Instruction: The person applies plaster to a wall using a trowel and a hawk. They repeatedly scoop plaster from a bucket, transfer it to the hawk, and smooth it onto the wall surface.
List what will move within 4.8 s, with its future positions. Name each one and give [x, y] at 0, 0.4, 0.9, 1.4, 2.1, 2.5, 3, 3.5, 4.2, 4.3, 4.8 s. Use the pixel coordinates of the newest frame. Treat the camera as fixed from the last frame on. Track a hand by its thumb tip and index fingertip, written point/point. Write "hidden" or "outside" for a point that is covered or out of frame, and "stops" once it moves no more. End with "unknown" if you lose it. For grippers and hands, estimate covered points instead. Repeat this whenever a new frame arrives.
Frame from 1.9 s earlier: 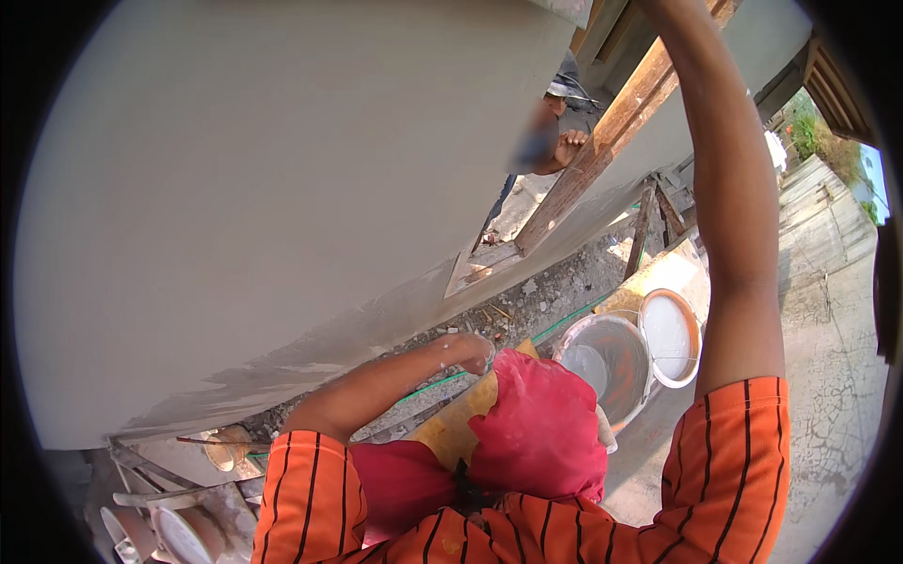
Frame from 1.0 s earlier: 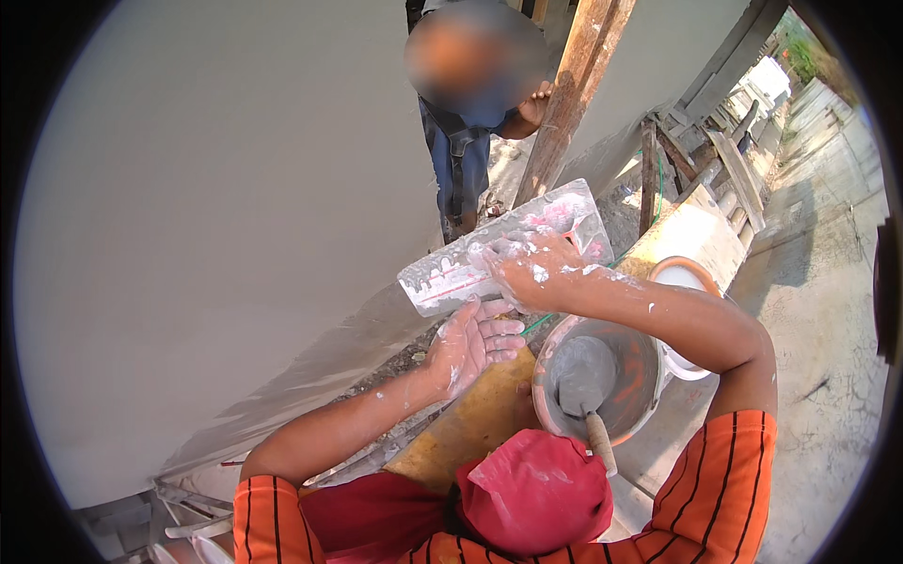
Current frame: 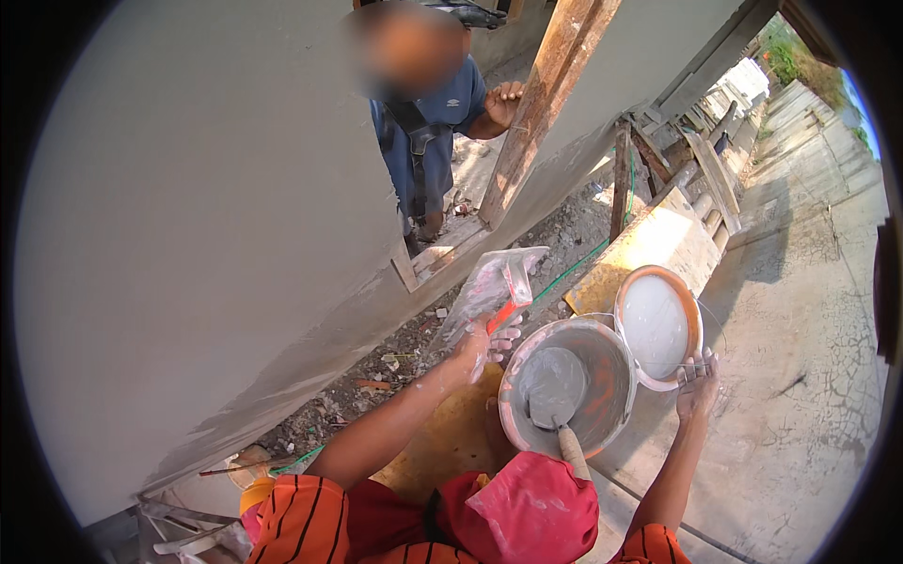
orange rectangular plastering float: [494, 293] [522, 320] [520, 321] [506, 287] [494, 313] [437, 311] [416, 335] [457, 297] [510, 212] [540, 209] [630, 244]
bucket of gray plaster: [567, 388] [567, 390] [553, 367] [536, 355] [541, 351] [537, 335] [521, 320] [538, 276] [604, 230] [625, 230] [672, 259]
orange bucket of milky water: [657, 327] [660, 325] [657, 325] [632, 336] [658, 327] [658, 321] [656, 313] [662, 317] [725, 240] [723, 231] [722, 222]
wooden-handled scooping trowel: [560, 424] [564, 425] [546, 398] [541, 385] [564, 347] [570, 342] [549, 319] [560, 273] [640, 231] [659, 232] [695, 269]
left hand: [492, 310]/[517, 316] [516, 333]/[531, 342] [510, 332]/[518, 340] [488, 306]/[501, 312] [479, 321]/[484, 326] [462, 299]/[466, 292] [434, 310]/[437, 300] [472, 286]/[473, 274] [548, 210]/[541, 206] [570, 208]/[566, 209] [633, 238]/[633, 239]
right hand: [717, 354]/[707, 352] [713, 354]/[708, 354] [695, 369]/[691, 364] [639, 386]/[646, 370] [577, 389]/[586, 356] [716, 376]/[727, 375] [733, 317]/[719, 323] [749, 297]/[729, 301] [791, 210]/[777, 213] [781, 201]/[770, 207] [701, 250]/[702, 237]

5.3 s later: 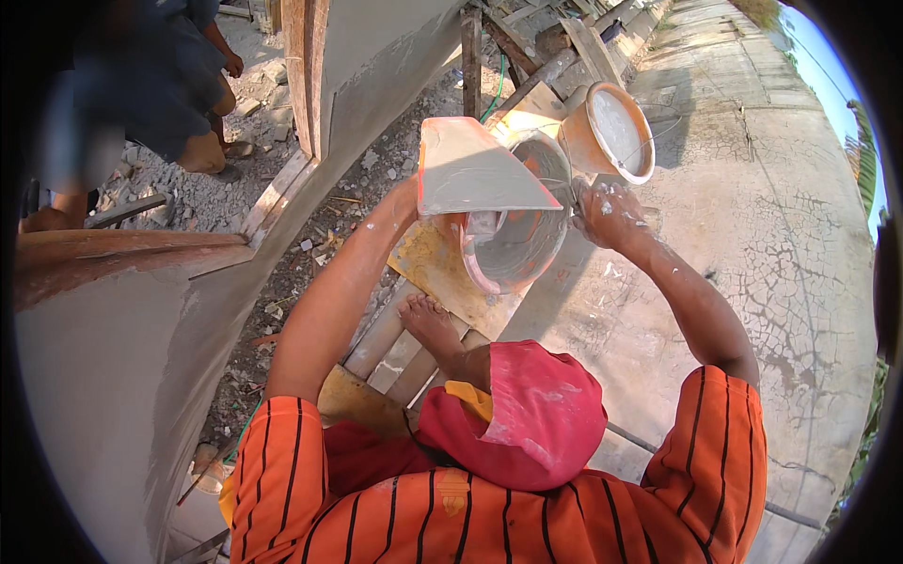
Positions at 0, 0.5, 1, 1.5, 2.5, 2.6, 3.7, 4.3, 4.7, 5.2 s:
orange rectangular plastering float: [477, 172] [507, 175] [557, 212] [539, 189] [423, 148] [442, 146] [546, 198] [555, 196] [548, 193] [548, 172]
bucket of gray plaster: [514, 220] [521, 235] [519, 262] [529, 250] [494, 181] stops
wooden-handled scooping trowel: hidden hidden hidden [527, 293] [581, 251] [586, 250] [601, 197] [588, 244] [592, 223] [591, 210]
left hand: [483, 175]/[488, 171] [505, 177]/[513, 174] [550, 218]/[550, 200] [539, 190]/[541, 176] [420, 162]/[408, 150] [441, 167]/[434, 155] [549, 223]/[554, 196] [536, 223]/[539, 204] [534, 221]/[540, 196] [539, 204]/[545, 165]
right hand: [575, 219]/[580, 186] [581, 227]/[583, 222] [560, 247]/[559, 241] [521, 272]/[517, 290] [590, 252]/[582, 273] [598, 252]/[589, 274] [606, 267]/[610, 238] [554, 290]/[572, 260] [572, 285]/[585, 270] [560, 267]/[560, 243]

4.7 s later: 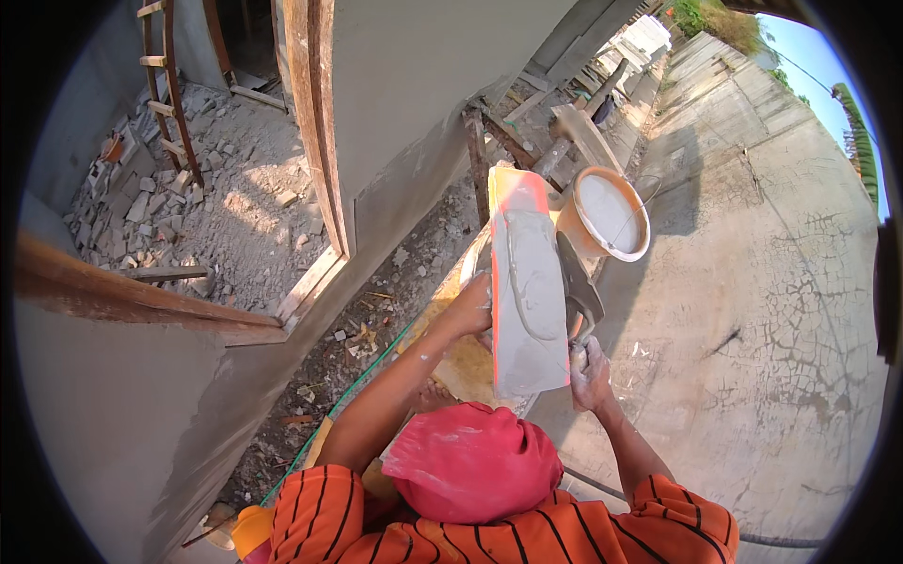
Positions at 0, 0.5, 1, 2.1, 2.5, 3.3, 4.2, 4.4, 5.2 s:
orange rectangular plastering float: [528, 282] [525, 263] [423, 64] hidden hidden hidden hidden hidden hidden
left hand: [516, 308]/[521, 285] [519, 293]/[521, 257] [430, 151]/[411, 136] unknown
right hand: [565, 364]/[577, 348] [552, 348]/[551, 326] [461, 300]/[452, 244] unknown

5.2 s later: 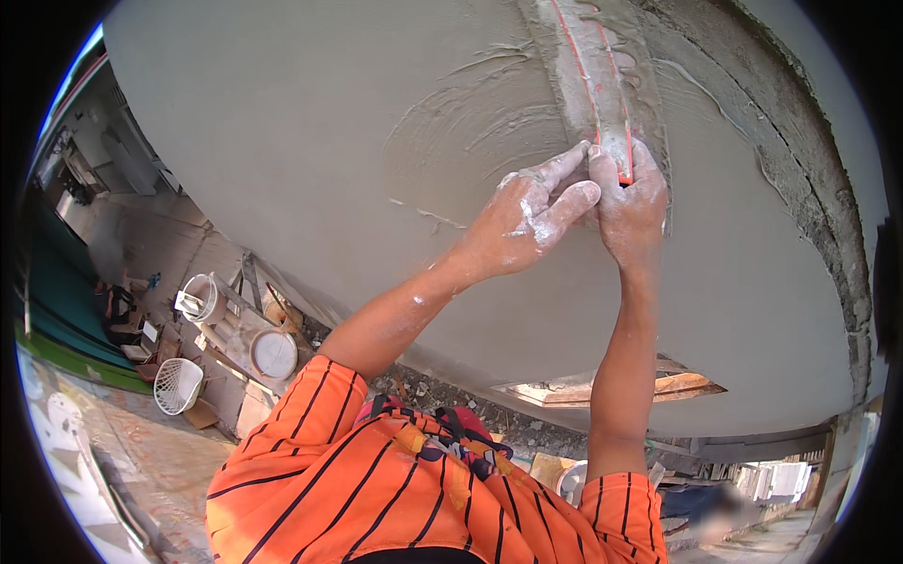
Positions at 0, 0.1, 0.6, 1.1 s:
orange rectangular plastering float: [604, 92] [692, 140] [691, 248] [441, 210]
left hand: [582, 200]/[583, 178] [567, 275]/[570, 241] [321, 429]/[323, 430] [324, 336]/[326, 334]
right hand: [604, 159]/[606, 160] [669, 195]/[663, 196] [621, 289]/[618, 288] [434, 238]/[449, 236]

